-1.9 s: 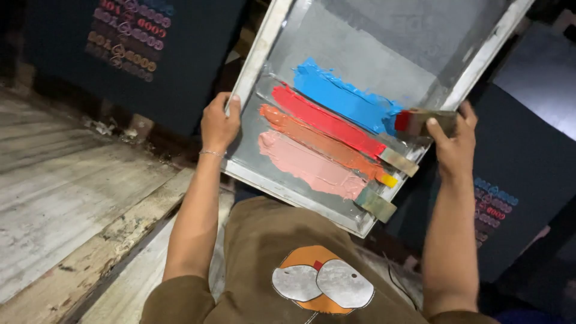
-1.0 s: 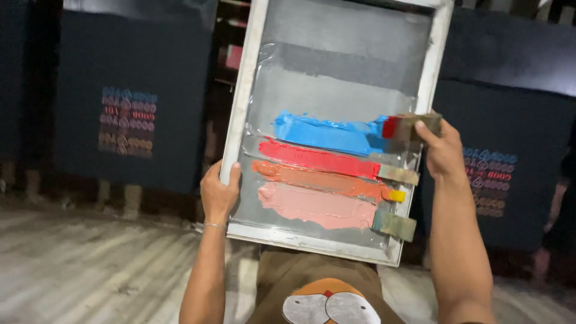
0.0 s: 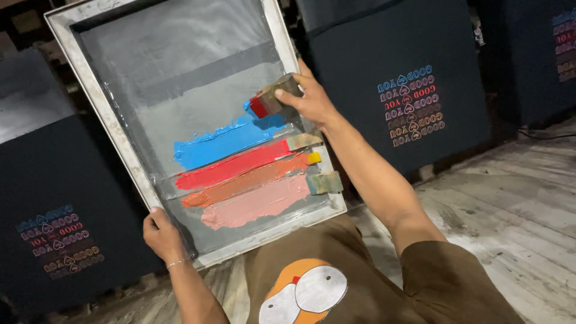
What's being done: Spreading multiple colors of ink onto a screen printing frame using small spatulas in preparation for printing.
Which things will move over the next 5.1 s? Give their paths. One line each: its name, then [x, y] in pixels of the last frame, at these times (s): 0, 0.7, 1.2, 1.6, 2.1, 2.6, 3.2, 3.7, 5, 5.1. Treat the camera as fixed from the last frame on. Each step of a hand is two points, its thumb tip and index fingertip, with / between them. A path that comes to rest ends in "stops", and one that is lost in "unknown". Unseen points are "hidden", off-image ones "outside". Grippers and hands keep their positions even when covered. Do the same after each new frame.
screen printing frame: [212, 121] [212, 120] [198, 130] [190, 129] [174, 135] [189, 132] [201, 130] [205, 131] [201, 137] [201, 140]
wide squeegee with red blade: [275, 96] [266, 94] [165, 169] [159, 176] [153, 179] [184, 169] [237, 143] [262, 113] [271, 119] [271, 119]
narrow beige squeegee: [304, 141] [304, 141] [304, 141] [304, 141] [304, 141] [304, 141] [304, 141] [304, 141] [290, 138] [290, 140]
left hand: [153, 210]/[165, 219] [146, 208]/[153, 207] [148, 193]/[142, 188] [145, 191]/[148, 186] [139, 193]/[144, 190] [147, 194]/[149, 188] [139, 191]/[146, 186] [137, 194]/[146, 183] stops
right hand: [278, 92]/[276, 80] [272, 93]/[274, 72] [174, 157]/[172, 160] [171, 158]/[173, 168] [164, 161]/[166, 167] [193, 153]/[200, 156] [244, 131]/[248, 138] [273, 110]/[272, 97] [286, 141]/[293, 135] [288, 143]/[293, 138]

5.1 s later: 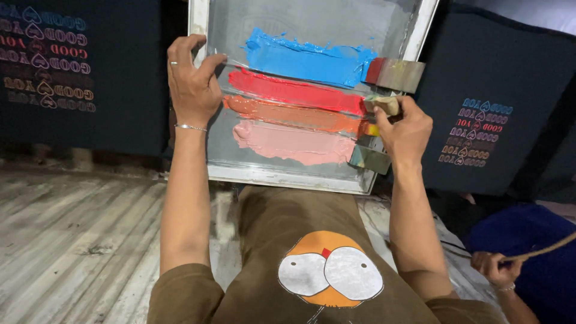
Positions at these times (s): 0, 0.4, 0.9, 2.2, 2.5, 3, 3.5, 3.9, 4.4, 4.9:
screen printing frame: [313, 50] [307, 45] [305, 46] [296, 43] [302, 51] [306, 51] [313, 48] [308, 47] [307, 50] [298, 52]
narrow beige squeegee: [382, 105] [364, 99] [328, 91] [276, 94] [309, 100] [348, 104] [386, 111] stops
small yellow squeegee: [372, 130] [372, 130] [372, 130] [372, 130] [372, 130] [372, 130] [372, 130] [372, 130] [375, 129] [302, 121]
left hand: [201, 65]/[222, 56] [194, 63]/[211, 47] [190, 113]/[182, 102] [191, 105]/[192, 107] [191, 106]/[191, 106] [190, 105]/[193, 106] [186, 105]/[191, 105] [184, 103]/[191, 108] [181, 102]/[190, 105] [184, 107]/[186, 105]
right hand: [381, 108]/[389, 105] [362, 100]/[369, 102] [325, 98]/[338, 87] [293, 85]/[277, 95] [335, 91]/[310, 100] [356, 97]/[348, 98] [385, 111]/[397, 106] [387, 111]/[407, 109] [378, 132]/[387, 136] [305, 123]/[310, 114]

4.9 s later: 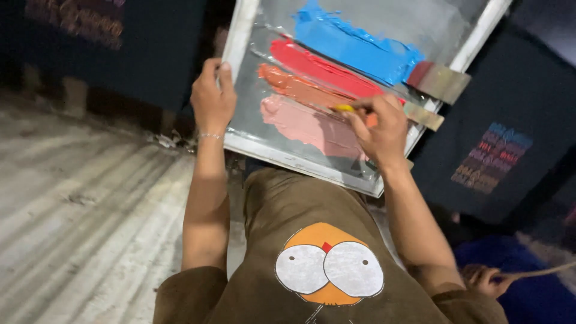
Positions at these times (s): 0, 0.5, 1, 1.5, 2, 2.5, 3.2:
screen printing frame: [356, 36] [346, 35] [355, 43] [354, 42] [356, 44] stops
small yellow squeegee: [344, 108] [283, 91] [328, 106] [321, 103] [313, 99] [368, 121] [399, 135]
right hand: [345, 111]/[354, 103] [284, 85]/[282, 93] [339, 106]/[336, 109] [334, 109]/[324, 106] [322, 92]/[327, 101] [378, 119]/[377, 127] [401, 142]/[410, 137]

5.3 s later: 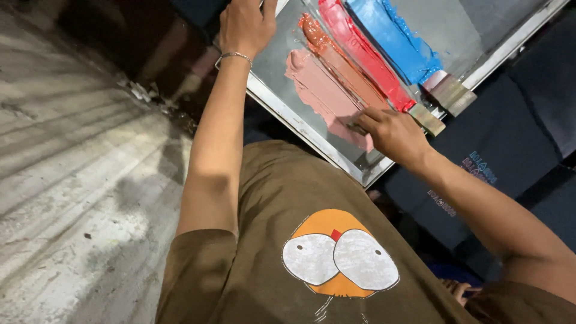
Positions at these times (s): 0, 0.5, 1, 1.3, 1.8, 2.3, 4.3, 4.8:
screen printing frame: [405, 27] [418, 20] [407, 26] [413, 24] [410, 8] [413, 12] [403, 28] [400, 40]
green-gray squeegee: [356, 124] [389, 146] [385, 153] [383, 156] [381, 153] [387, 156] [302, 76] [340, 121]
left hand: outside outside/[265, 6] outside/[263, 4] [272, 5]/[265, 10] outside/[250, 5] outside/[249, 18] outside unknown
right hand: [365, 124]/[354, 121] [387, 150]/[395, 146] [385, 153]/[390, 156] [387, 157]/[393, 158] [380, 153]/[389, 154] [390, 157]/[391, 156] [321, 68]/[305, 75] [357, 118]/[348, 124]

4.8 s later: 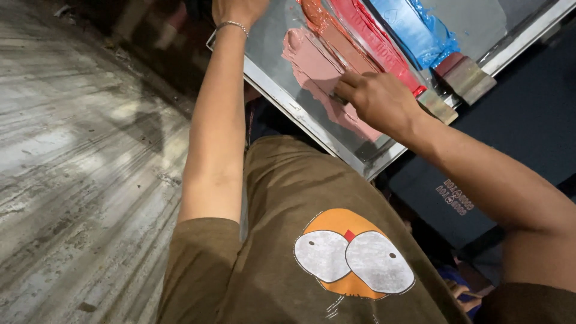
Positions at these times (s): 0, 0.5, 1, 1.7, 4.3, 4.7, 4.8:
screen printing frame: [411, 5] [407, 18] [398, 12] outside hidden outside outside
small yellow squeegee: [413, 114] [413, 114] [413, 114] [412, 117] [329, 29] [372, 73] [380, 80]
green-gray squeegee: [340, 95] [371, 119] [388, 139] stops
right hand: [358, 92]/[348, 99] [385, 117]/[377, 123] [388, 140]/[396, 141] [414, 120]/[423, 126] [344, 33]/[341, 39] [396, 80]/[375, 80] [398, 87]/[380, 87]

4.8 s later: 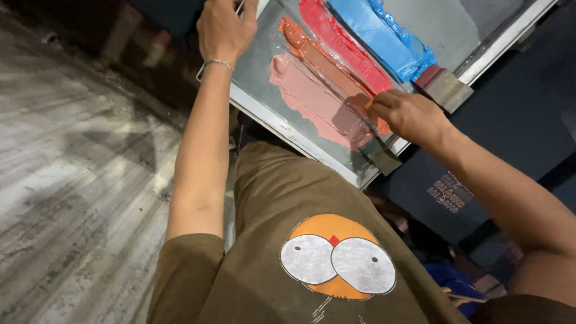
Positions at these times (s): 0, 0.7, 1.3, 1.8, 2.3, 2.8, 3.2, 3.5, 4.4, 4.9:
screen printing frame: [387, 27] [381, 24] [387, 29] [396, 9] [389, 1] [385, 11] [390, 16] [396, 18] [382, 23] [399, 12]
wide squeegee with red blade: [444, 87] [444, 87] [444, 87] [444, 87] [444, 87] [444, 87] [444, 87] [444, 87] [444, 87] [378, 13]
narrow beige squeegee: [417, 119] [417, 119] [417, 118] [336, 31] [328, 35] [358, 62] [382, 84] [407, 90] [419, 112] [419, 112]
small yellow squeegee: [370, 103] [399, 131] stops
left hand: outside/[242, 3] outside/[239, 13] outside/[241, 16] outside/[240, 7] outside/[239, 3] outside/[240, 7] outside/[241, 9] outside/[241, 10] outside/[237, 12] outside/[241, 8]
right hand: [387, 108]/[370, 109] [395, 138]/[405, 138] [420, 115]/[437, 117] [350, 27]/[341, 24] [342, 22]/[330, 31] [372, 57]/[358, 59] [399, 82]/[380, 83] [410, 101]/[407, 83] [446, 94]/[480, 96] [388, 6]/[383, 1]

